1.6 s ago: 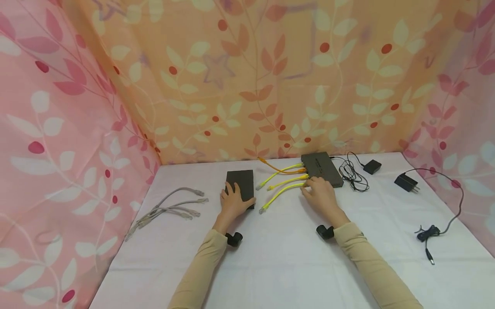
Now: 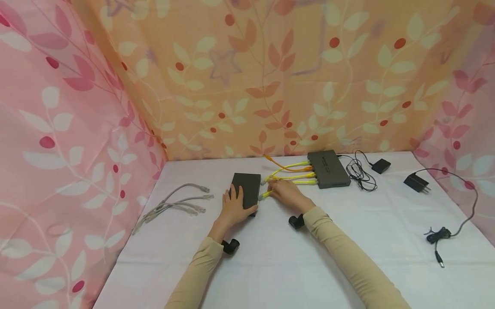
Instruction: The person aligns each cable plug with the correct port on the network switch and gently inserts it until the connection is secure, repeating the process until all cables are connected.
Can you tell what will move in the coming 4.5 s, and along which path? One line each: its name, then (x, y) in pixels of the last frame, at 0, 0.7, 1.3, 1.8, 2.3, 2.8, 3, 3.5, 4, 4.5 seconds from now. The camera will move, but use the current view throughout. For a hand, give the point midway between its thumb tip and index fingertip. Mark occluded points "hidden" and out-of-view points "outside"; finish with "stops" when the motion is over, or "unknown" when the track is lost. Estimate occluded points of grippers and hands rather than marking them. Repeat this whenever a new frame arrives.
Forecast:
plain black network switch: (246, 191) (246, 198) (255, 204) (264, 207) (267, 207) (268, 208) (274, 209) (279, 205) stops
yellow ethernet cable: (295, 183) (295, 181) (295, 181) (295, 182) (266, 183) (267, 182) (267, 182) (275, 177) stops
left hand: (248, 197) (248, 204) (254, 212) (264, 215) (267, 215) (268, 217) (272, 218) (278, 215) (280, 212) (279, 210)
right hand: (267, 194) (266, 181) (266, 182) (266, 182) (268, 184) (275, 186) (274, 184) (276, 182) (292, 179) (322, 183)

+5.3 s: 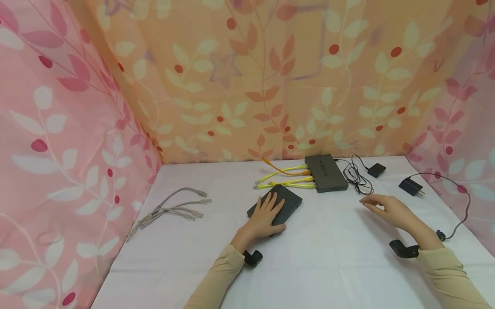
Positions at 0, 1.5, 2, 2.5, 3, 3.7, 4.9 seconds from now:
black power adapter with bundled cord: (411, 186) (411, 186) (411, 186) (410, 185) (414, 186) (419, 190) (399, 184)
right hand: (365, 206) (436, 254) (427, 257) (394, 237) (357, 223) (321, 212) (304, 213)

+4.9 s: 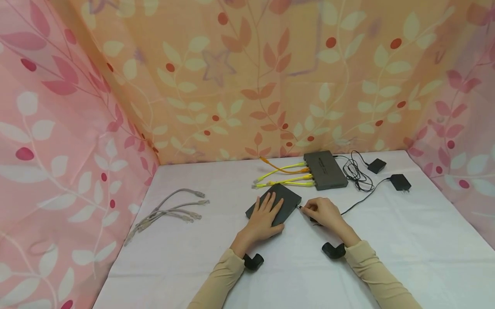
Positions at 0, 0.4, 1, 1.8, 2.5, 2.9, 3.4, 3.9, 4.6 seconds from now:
plain black network switch: hidden hidden hidden (277, 205) (277, 209) (278, 210) (280, 211) (283, 214) (292, 215)
right hand: (303, 213) (301, 212) (299, 211) (299, 210) (297, 205) (294, 207) (293, 206) (295, 205) (298, 202)

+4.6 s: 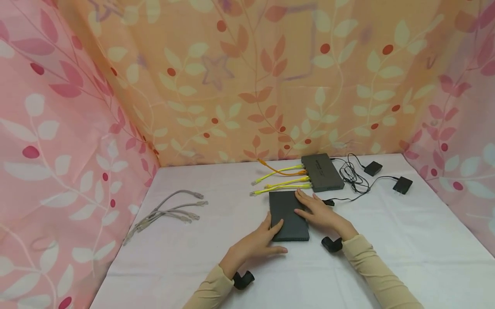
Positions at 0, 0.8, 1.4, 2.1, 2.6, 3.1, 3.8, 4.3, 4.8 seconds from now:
left hand: (285, 236) (295, 245) (286, 232) (280, 223) (285, 223) (273, 224) (224, 209) (200, 209) (182, 216)
right hand: (295, 203) (297, 201) (298, 206) (296, 229) stops

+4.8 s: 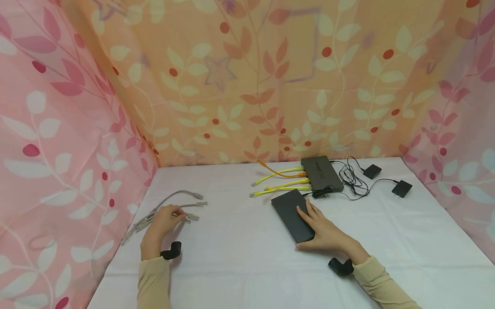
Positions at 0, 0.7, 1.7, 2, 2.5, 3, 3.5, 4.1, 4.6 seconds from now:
gray ethernet cable: (156, 215) (155, 217) (153, 218) (152, 221) (150, 233) (193, 215) (212, 212) (239, 220) (238, 258)
left hand: (182, 217) (177, 221) (176, 218) (178, 218) (185, 216) (199, 213) (221, 211) (250, 218) (275, 230)

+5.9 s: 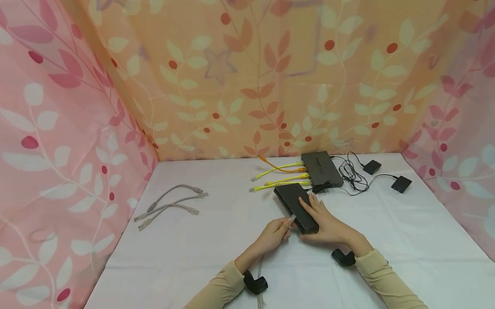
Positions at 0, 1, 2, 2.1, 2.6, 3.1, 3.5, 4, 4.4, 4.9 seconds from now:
gray ethernet cable: (261, 260) (261, 258) (262, 247) (262, 247) (266, 255) (265, 257) (269, 259) stops
left hand: (294, 225) (298, 235) (298, 239) (299, 239) (300, 239) (301, 238) (304, 236) stops

